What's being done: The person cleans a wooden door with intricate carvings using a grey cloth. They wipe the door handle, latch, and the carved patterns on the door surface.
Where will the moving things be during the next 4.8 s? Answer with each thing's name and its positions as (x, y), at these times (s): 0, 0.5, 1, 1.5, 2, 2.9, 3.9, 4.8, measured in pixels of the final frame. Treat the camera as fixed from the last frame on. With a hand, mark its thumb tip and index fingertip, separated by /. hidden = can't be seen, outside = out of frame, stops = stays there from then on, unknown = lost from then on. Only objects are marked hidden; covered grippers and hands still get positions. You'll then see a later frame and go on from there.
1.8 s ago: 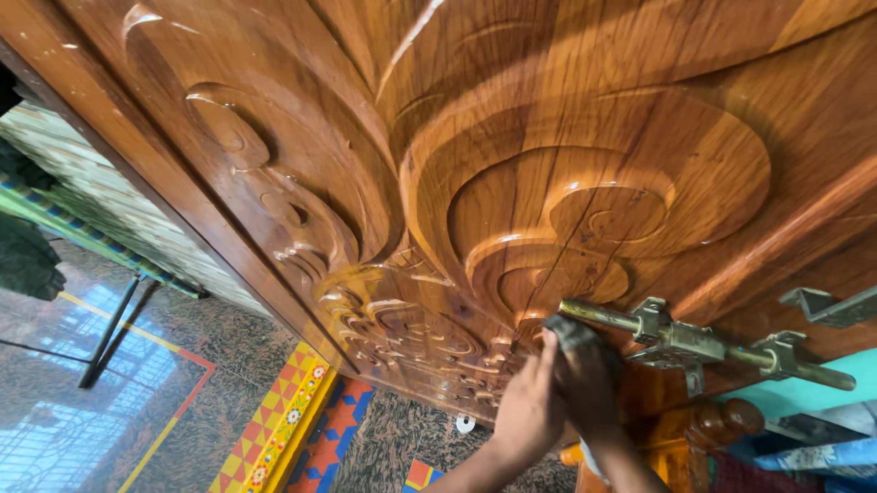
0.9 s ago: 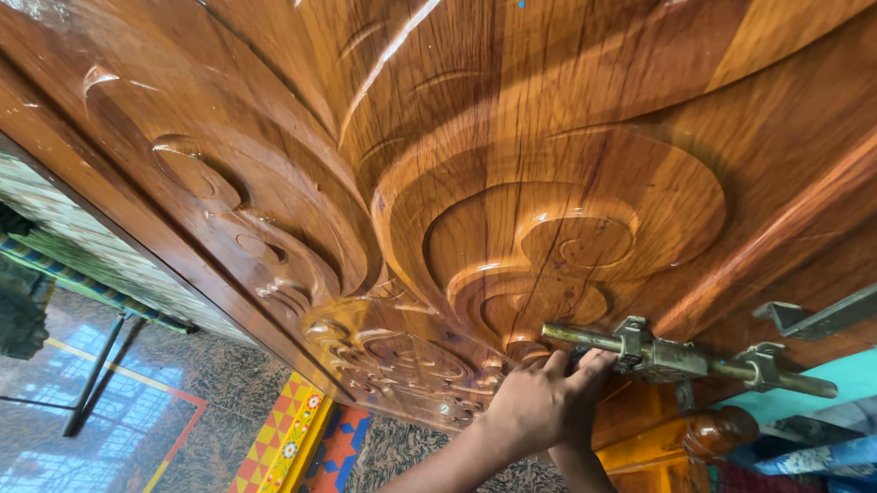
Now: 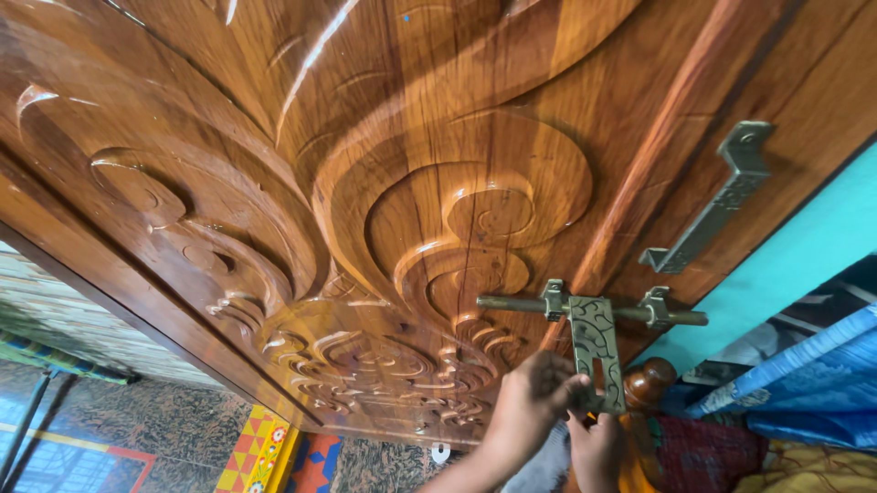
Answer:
grey cloth: (551, 459) (562, 438) (539, 443) (546, 392) (588, 443) (580, 344) (591, 431) (549, 395)
brass sliding bolt latch with engraved hasp: (595, 342) (596, 346) (602, 349) (594, 349) (589, 342) (593, 313) (586, 339) (578, 324)
left hand: (580, 380)/(571, 376) (581, 376)/(576, 375) (587, 377)/(581, 376) (577, 379)/(575, 375) (568, 384)/(564, 378) (516, 347)/(564, 363) (568, 377)/(566, 363) (554, 378)/(557, 361)
right hand: (570, 405)/(582, 395) (590, 358)/(606, 334) (536, 368)/(546, 338) (539, 374)/(538, 346) (623, 422)/(616, 410) (567, 371)/(568, 342) (644, 371)/(636, 338) (567, 337)/(537, 312)

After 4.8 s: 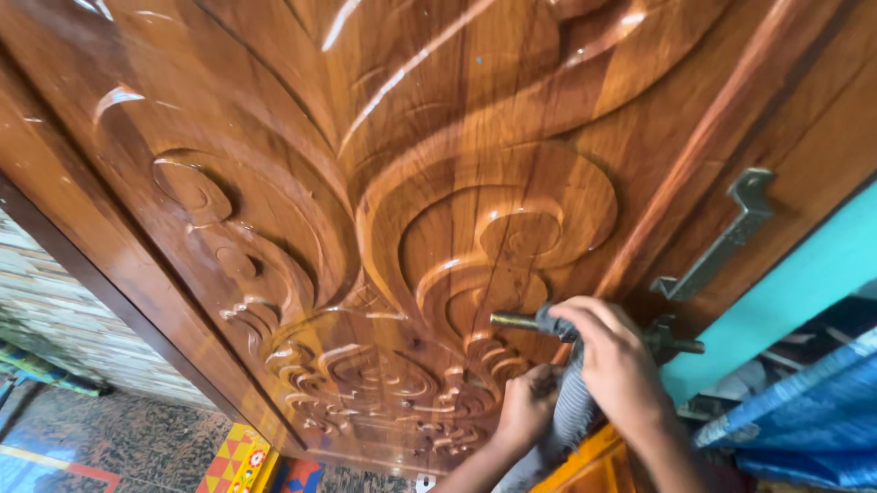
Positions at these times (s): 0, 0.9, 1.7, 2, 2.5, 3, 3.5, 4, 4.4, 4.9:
grey cloth: (569, 390) (586, 385) (644, 384) (607, 410) (608, 440) (636, 435) (588, 433) (592, 440) (612, 424) (582, 429)
brass sliding bolt latch with engraved hasp: (582, 337) (592, 330) (595, 348) (595, 356) (594, 358) (596, 356) (589, 350) stops
left hand: (561, 386)/(563, 370) (567, 378)/(571, 368) (574, 383)/(571, 376) (581, 392)/(579, 385) (581, 392)/(578, 384) (573, 390)/(576, 383) (560, 375)/(563, 367) stops
right hand: (584, 338)/(558, 314) (607, 369)/(585, 340) (659, 365)/(674, 339) (623, 382)/(649, 358) (614, 383)/(616, 369) (674, 411)/(691, 390) (607, 364)/(623, 357) (607, 372)/(624, 373) (657, 387)/(677, 389) (605, 372)/(615, 356)

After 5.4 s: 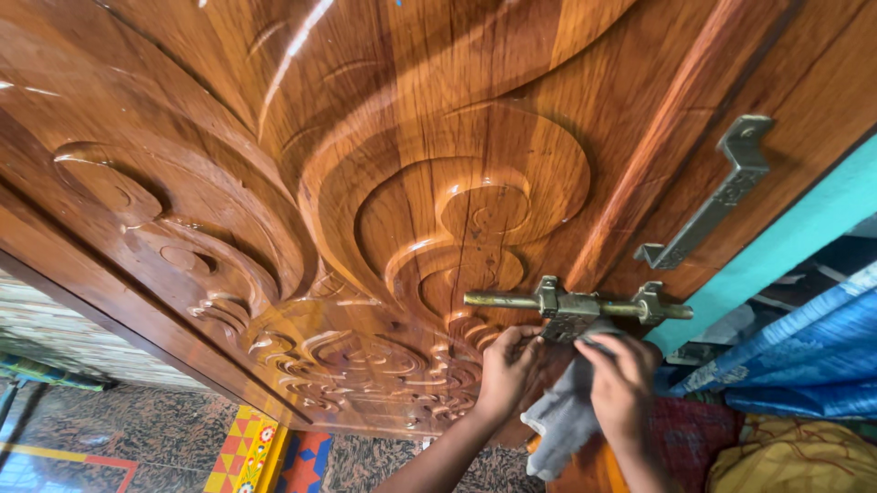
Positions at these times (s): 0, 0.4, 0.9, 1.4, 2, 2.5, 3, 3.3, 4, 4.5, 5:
grey cloth: (570, 404) (584, 397) (582, 401) (589, 383) (560, 396) (533, 395) (430, 351) (354, 312) (345, 239) (384, 156) (193, 287)
brass sliding bolt latch with engraved hasp: (573, 316) (578, 322) (577, 319) (585, 316) (602, 300) stops
left hand: (539, 343)/(540, 334) (542, 349)/(543, 340) (538, 343)/(539, 334) (542, 340)/(540, 331) (482, 427)/(487, 421) (514, 430)/(513, 411) (445, 385)/(443, 362) (349, 354)/(330, 322) (347, 316)/(312, 261) (317, 259)/(269, 195) (192, 285)/(135, 245)
right hand: (601, 359)/(594, 346) (617, 362)/(612, 344) (634, 358)/(647, 345) (629, 349)/(649, 344) (575, 355)/(597, 346) (543, 368)/(540, 352) (431, 367)/(408, 349) (339, 327)/(321, 298) (315, 268)/(329, 242) (377, 223)/(377, 195) (145, 247)/(129, 206)

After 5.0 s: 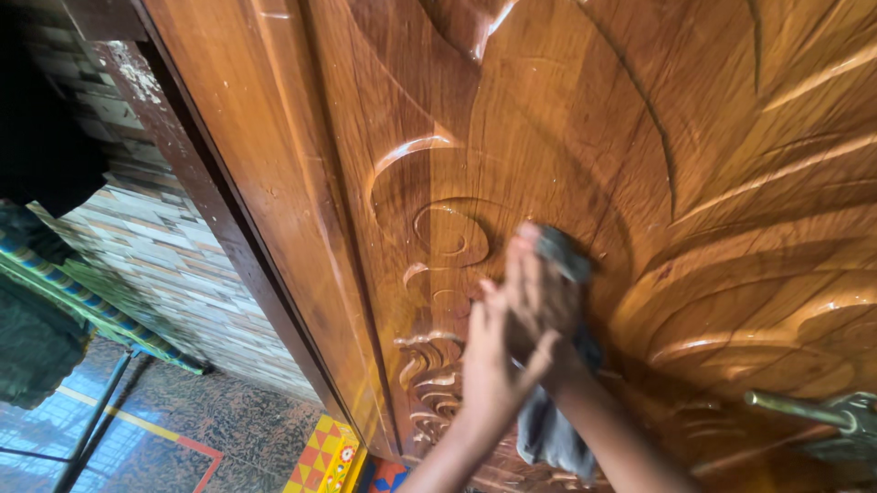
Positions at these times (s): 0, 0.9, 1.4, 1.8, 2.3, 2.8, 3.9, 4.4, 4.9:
grey cloth: (559, 342) (738, 277) (661, 266) (679, 270) (710, 283) (720, 268) (698, 293) (542, 281) (441, 291)
left hand: (555, 339)/(505, 281) (718, 383)/(658, 291) (666, 363)/(616, 302) (686, 370)/(635, 310) (713, 390)/(653, 333) (716, 384)/(662, 315) (698, 403)/(645, 325) (569, 343)/(509, 292) (434, 263)/(366, 235)
right hand: (484, 279)/(514, 241) (643, 284)/(704, 238) (598, 283)/(616, 235) (617, 299)/(633, 241) (641, 297)/(665, 244) (646, 292)/(663, 235) (638, 310)/(653, 275) (505, 273)/(519, 237) (378, 220)/(347, 168)

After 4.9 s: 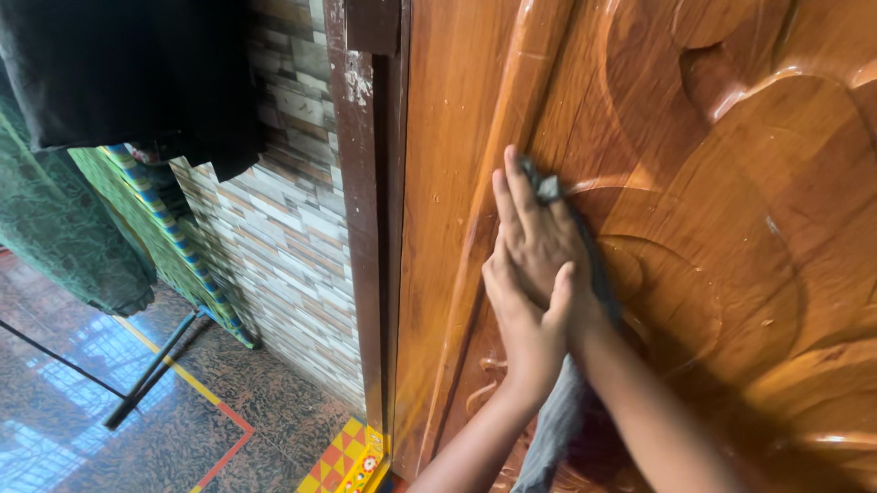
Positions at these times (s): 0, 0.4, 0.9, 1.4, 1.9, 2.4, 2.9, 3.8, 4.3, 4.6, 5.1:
grey cloth: (575, 301) (520, 324) (495, 271) (459, 233) (430, 341) (491, 361) (640, 373) (521, 406) (544, 367) (634, 366) (630, 240)
left hand: (567, 274)/(502, 238) (522, 339)/(470, 309) (521, 196)/(454, 151) (487, 230)/(422, 177) (450, 329)/(388, 312) (557, 349)/(501, 304) (673, 414)/(672, 366) (513, 362)/(508, 359) (508, 342)/(522, 324) (570, 381)/(588, 313) (599, 244)/(607, 202)
right hand: (518, 226)/(510, 173) (475, 313)/(478, 270) (448, 153)/(446, 104) (407, 181)/(408, 135) (377, 332)/(370, 290) (484, 323)/(483, 275) (700, 352)/(727, 316) (560, 415)/(550, 403) (630, 370)/(628, 362) (719, 353)/(727, 334) (613, 225)/(639, 185)

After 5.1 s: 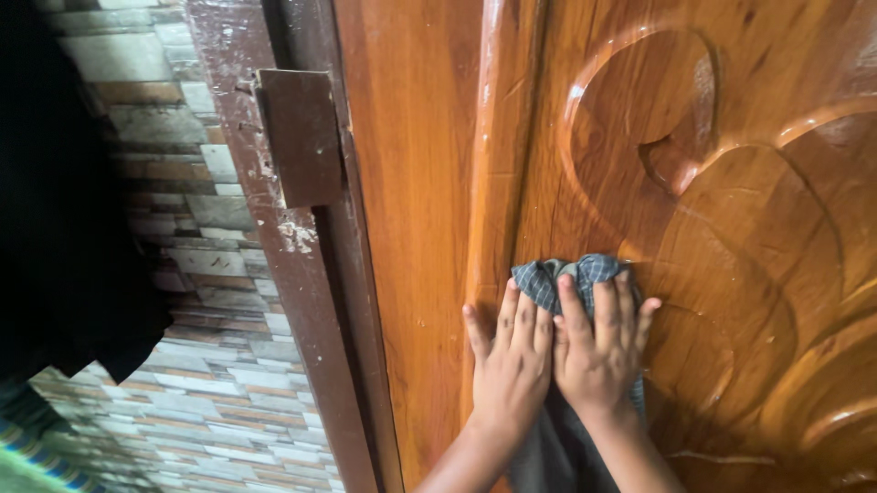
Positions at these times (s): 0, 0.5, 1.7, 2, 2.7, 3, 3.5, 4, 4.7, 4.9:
grey cloth: (575, 322) (550, 408) (758, 466) outside outside outside outside outside outside outside
left hand: (547, 329)/(541, 289) (522, 408)/(516, 377) outside/(726, 482) outside outside/(537, 489) outside/(579, 464) outside/(555, 486) outside/(494, 492) outside/(473, 485) outside
right hand: (557, 313)/(567, 273) (531, 392)/(532, 360) (711, 468)/(765, 458) outside/(647, 491) outside/(555, 487) (603, 490)/(594, 462) outside/(571, 479) outside/(508, 475) outside/(495, 474) outside/(509, 480)

